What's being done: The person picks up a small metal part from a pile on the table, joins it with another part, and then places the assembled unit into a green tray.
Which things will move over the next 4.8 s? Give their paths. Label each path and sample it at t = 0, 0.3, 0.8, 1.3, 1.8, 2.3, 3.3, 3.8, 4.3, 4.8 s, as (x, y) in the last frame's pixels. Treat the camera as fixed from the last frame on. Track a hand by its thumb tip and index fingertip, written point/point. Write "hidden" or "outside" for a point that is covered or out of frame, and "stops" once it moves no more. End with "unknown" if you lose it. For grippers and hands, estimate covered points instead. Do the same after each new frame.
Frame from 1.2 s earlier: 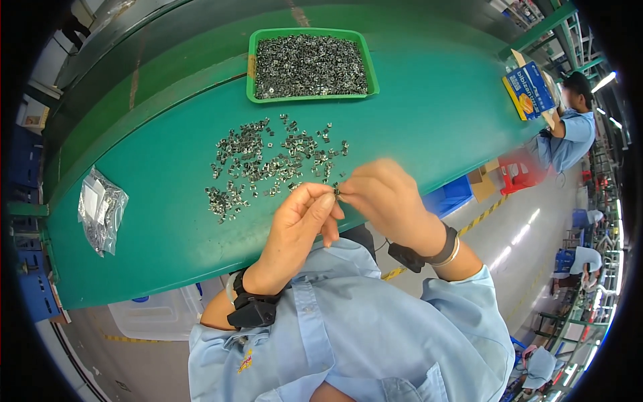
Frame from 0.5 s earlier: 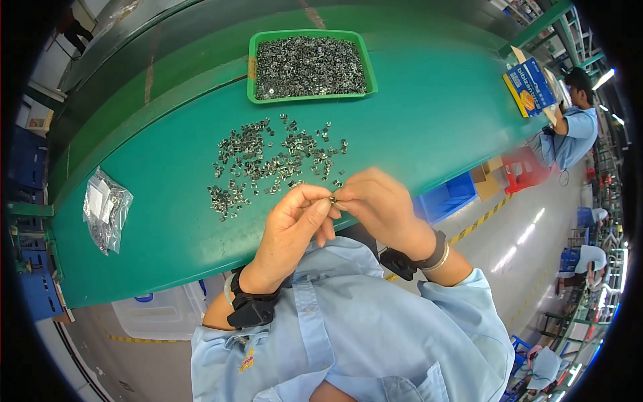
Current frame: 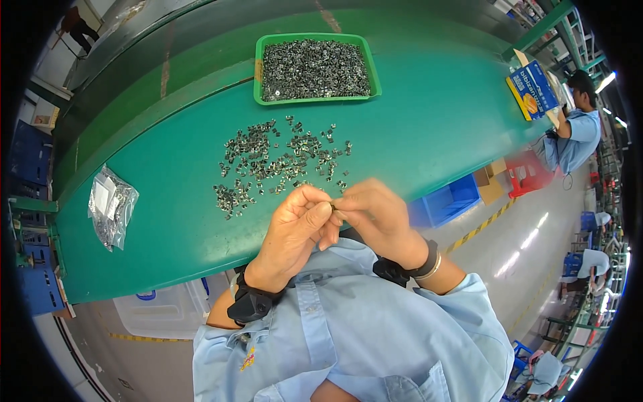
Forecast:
small dark metal clip: (349, 144) (349, 144) (349, 144) (349, 144) (349, 144) (349, 144) (355, 140) (345, 164) (329, 197) (328, 205)
right hand: (339, 214)/(341, 205) (340, 219)/(341, 210) (342, 219)/(346, 212) (340, 220)/(344, 215) (340, 213)/(344, 208) (354, 74)/(354, 70) (363, 145)/(362, 139) (354, 174)/(353, 161) (339, 204)/(338, 193) (336, 211)/(338, 202)

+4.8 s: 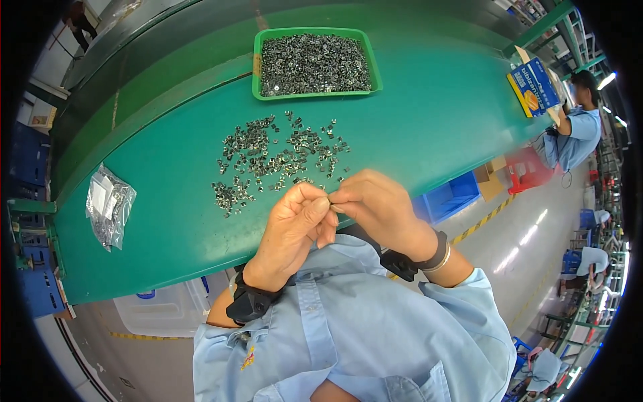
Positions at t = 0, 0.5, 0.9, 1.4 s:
small dark metal clip: (330, 203) (336, 206) (333, 217) (333, 215)
right hand: (338, 208)/(339, 199) (341, 209)/(341, 202) (340, 219)/(344, 213) (341, 217)/(343, 212)

